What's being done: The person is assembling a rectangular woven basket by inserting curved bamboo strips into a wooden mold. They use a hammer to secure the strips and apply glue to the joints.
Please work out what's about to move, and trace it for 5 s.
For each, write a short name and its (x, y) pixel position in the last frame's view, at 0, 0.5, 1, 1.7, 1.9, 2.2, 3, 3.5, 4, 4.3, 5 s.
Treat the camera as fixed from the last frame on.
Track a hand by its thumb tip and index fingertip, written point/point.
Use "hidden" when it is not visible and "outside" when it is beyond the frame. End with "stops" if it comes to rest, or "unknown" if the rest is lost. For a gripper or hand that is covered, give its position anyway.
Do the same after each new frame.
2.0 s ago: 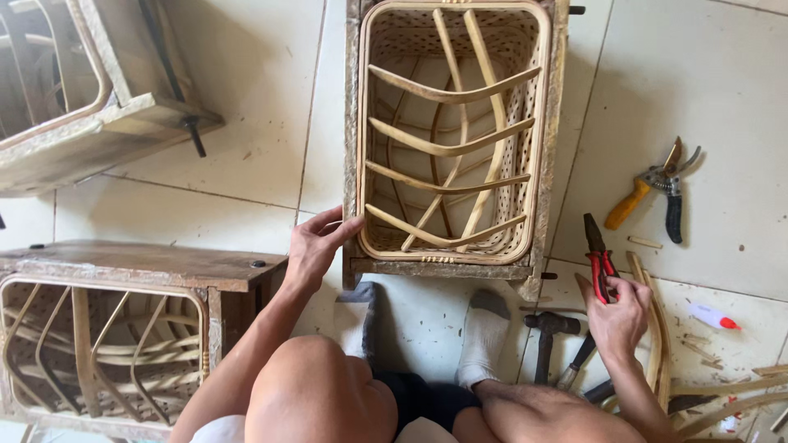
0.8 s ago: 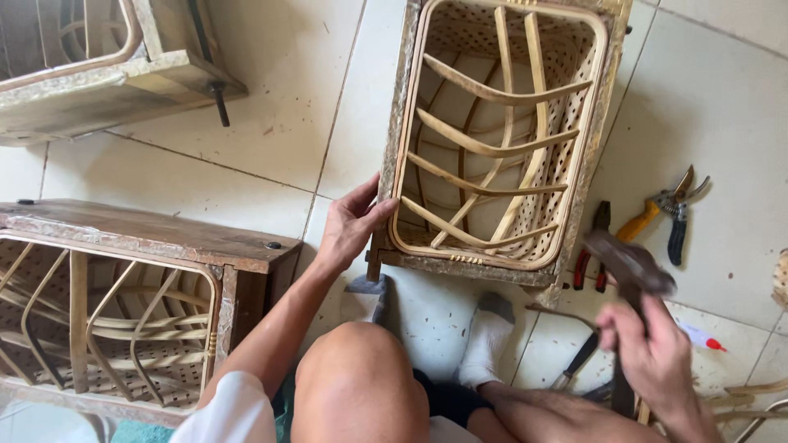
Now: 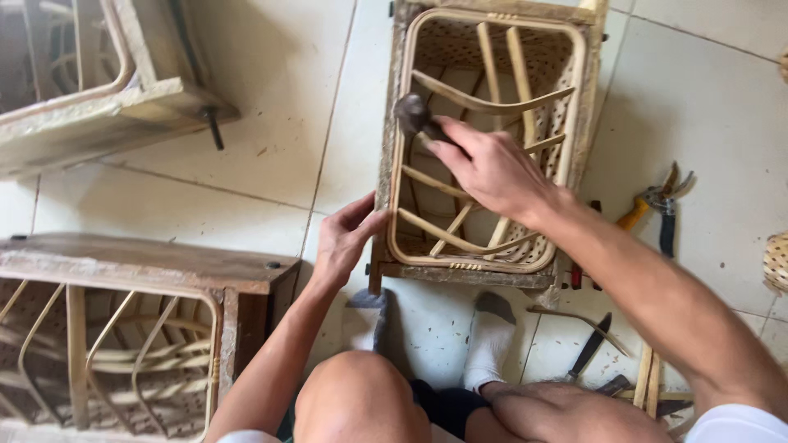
hammer: (449, 138) (633, 305) (603, 229) (611, 118) (611, 213) (574, 268) (638, 226) (400, 159) (498, 147) (640, 289) (530, 323)
left hand: (382, 214)/(374, 192) (377, 182)/(368, 158) (376, 181)/(366, 156) (373, 180)/(362, 155) (370, 179)/(357, 153) (365, 181)/(353, 157) (372, 234)/(358, 201) (371, 220)/(358, 193) (368, 206)/(354, 180) (376, 153)/(365, 131) (411, 309)/(410, 269)
right hand: (449, 149)/(437, 132) (625, 278)/(622, 259) (586, 207)/(576, 193) (599, 84)/(582, 84) (606, 182)/(594, 174) (564, 253)/(574, 237) (614, 217)/(605, 215) (405, 171)/(394, 134) (493, 152)/(483, 135) (628, 279)/(644, 261) (515, 332)/(535, 315)

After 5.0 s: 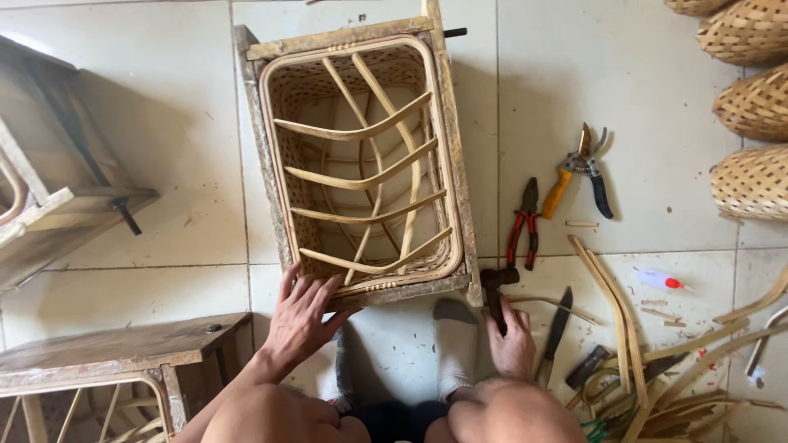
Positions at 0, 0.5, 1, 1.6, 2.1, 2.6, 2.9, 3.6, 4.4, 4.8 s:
glue bottle with red cap: (658, 279) (658, 279) (658, 279) (663, 272) (599, 146) (438, 49) (384, 22) (344, 7) (388, 6) outside
left hand: (352, 312)/(338, 274) (349, 308)/(339, 277) (357, 295)/(347, 264) (273, 261)/(262, 233) (211, 127)/(225, 125) (298, 66)/(268, 52) (295, 73)/(272, 58) (297, 75)/(266, 56) stops
right hand: (489, 318)/(505, 296) (491, 331)/(512, 305) (631, 292)/(673, 294) (658, 257)/(676, 261) (582, 164)/(593, 155) (433, 75)/(442, 40) (389, 43)/(388, 3) (357, 19)/outside (401, 17)/outside (418, 11)/outside

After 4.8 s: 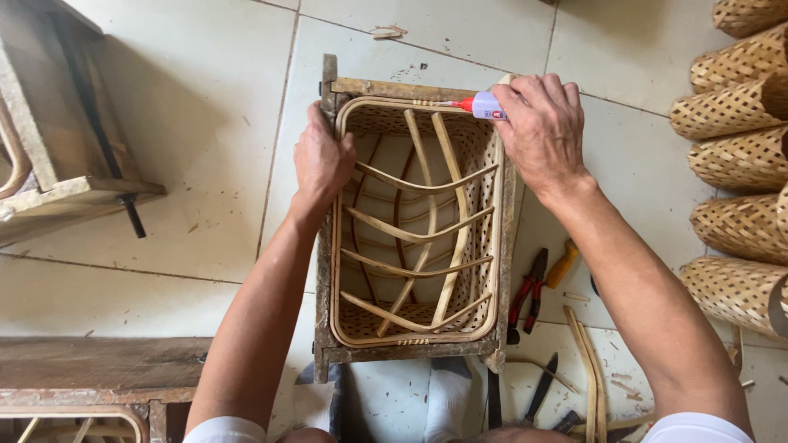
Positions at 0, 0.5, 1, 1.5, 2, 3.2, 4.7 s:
glue bottle with red cap: (486, 106) (510, 112) (533, 117) (535, 115) (545, 204) (526, 244) (524, 337)
right hand: (494, 118)/(497, 95) (521, 121)/(524, 100) (540, 127)/(547, 106) (549, 125)/(553, 107) (546, 205)/(532, 211) (532, 248)/(515, 251) (529, 339)/(509, 342)

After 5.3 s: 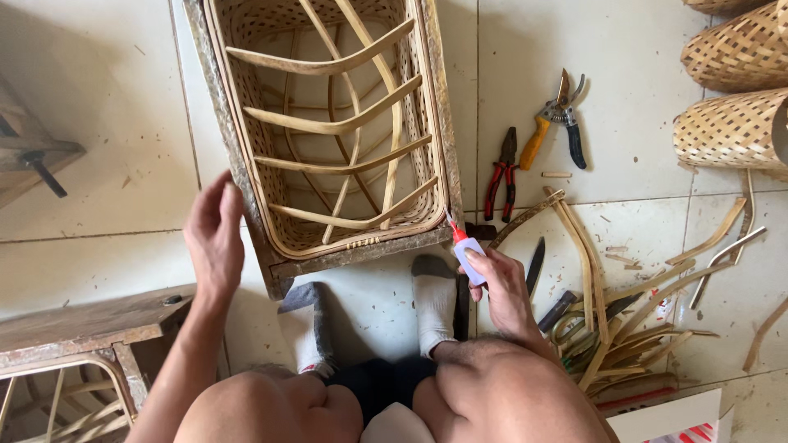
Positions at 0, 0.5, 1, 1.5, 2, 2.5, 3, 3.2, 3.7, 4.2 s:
glue bottle with red cap: (469, 257) (485, 237) (462, 233) (440, 236) (415, 238) (389, 245) (379, 248) (366, 256) (352, 251) (328, 190)
left hand: (235, 190)/(227, 173) (301, 279)/(234, 231) (294, 276)/(230, 232) (293, 274)/(229, 231) (293, 276)/(228, 233) (295, 277)/(227, 233) (295, 277)/(231, 233) (296, 277)/(232, 235) (294, 275)/(234, 234) (294, 272)/(245, 228)
right hand: (476, 255)/(459, 255) (489, 256)/(496, 217) (476, 248)/(468, 215) (455, 252)/(448, 218) (431, 253)/(421, 220) (402, 258)/(392, 227) (395, 262)/(381, 231) (378, 270)/(366, 236) (372, 264)/(356, 237) (346, 195)/(320, 174)

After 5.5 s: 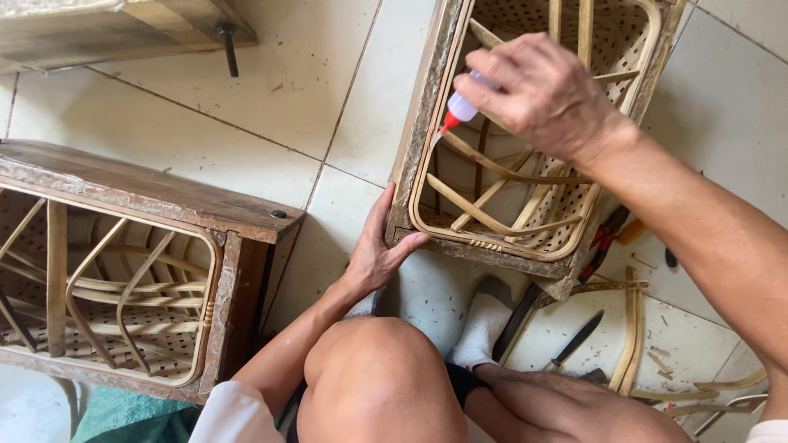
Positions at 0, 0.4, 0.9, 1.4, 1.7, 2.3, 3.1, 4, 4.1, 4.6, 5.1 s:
glue bottle with red cap: (467, 101) (469, 97) (462, 80) (482, 50) (490, 35) outside outside outside outside outside outside
left hand: (424, 237)/(390, 183) (426, 237)/(391, 182) (427, 237)/(392, 181) (429, 237)/(396, 178) (428, 236)/(397, 178) (428, 236)/(398, 177) (429, 237)/(400, 178) (431, 240)/(401, 180) stops
right hand: (467, 90)/(469, 79) (476, 85)/(469, 74) (477, 63)/(471, 53) (495, 35)/(484, 27) (503, 17)/(499, 13) outside outside outside outside (620, 2)/outside (667, 10)/outside

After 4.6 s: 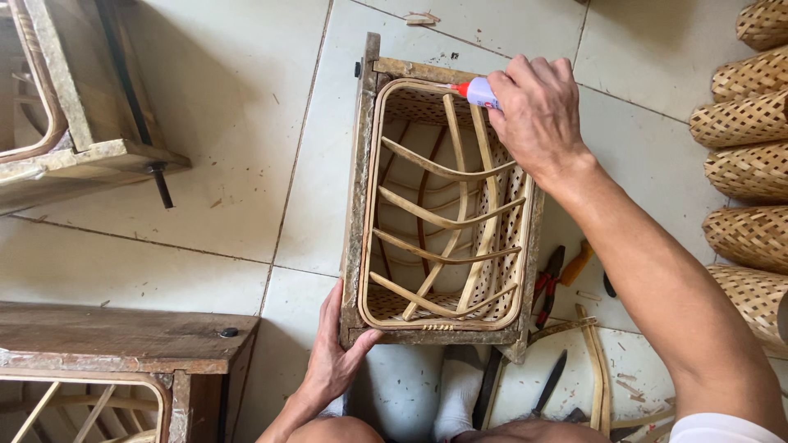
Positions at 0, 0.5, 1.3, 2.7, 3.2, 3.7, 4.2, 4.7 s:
glue bottle with red cap: (481, 92) (516, 98) (566, 105) (558, 203) (557, 199) (551, 236) (550, 280) (545, 296)
right hand: (494, 111)/(496, 83) (531, 114)/(532, 89) (577, 116)/(588, 102) (567, 203)/(550, 210) (569, 195)/(548, 201) (562, 235)/(541, 246) (559, 277)/(537, 285) (558, 294)/(535, 301)

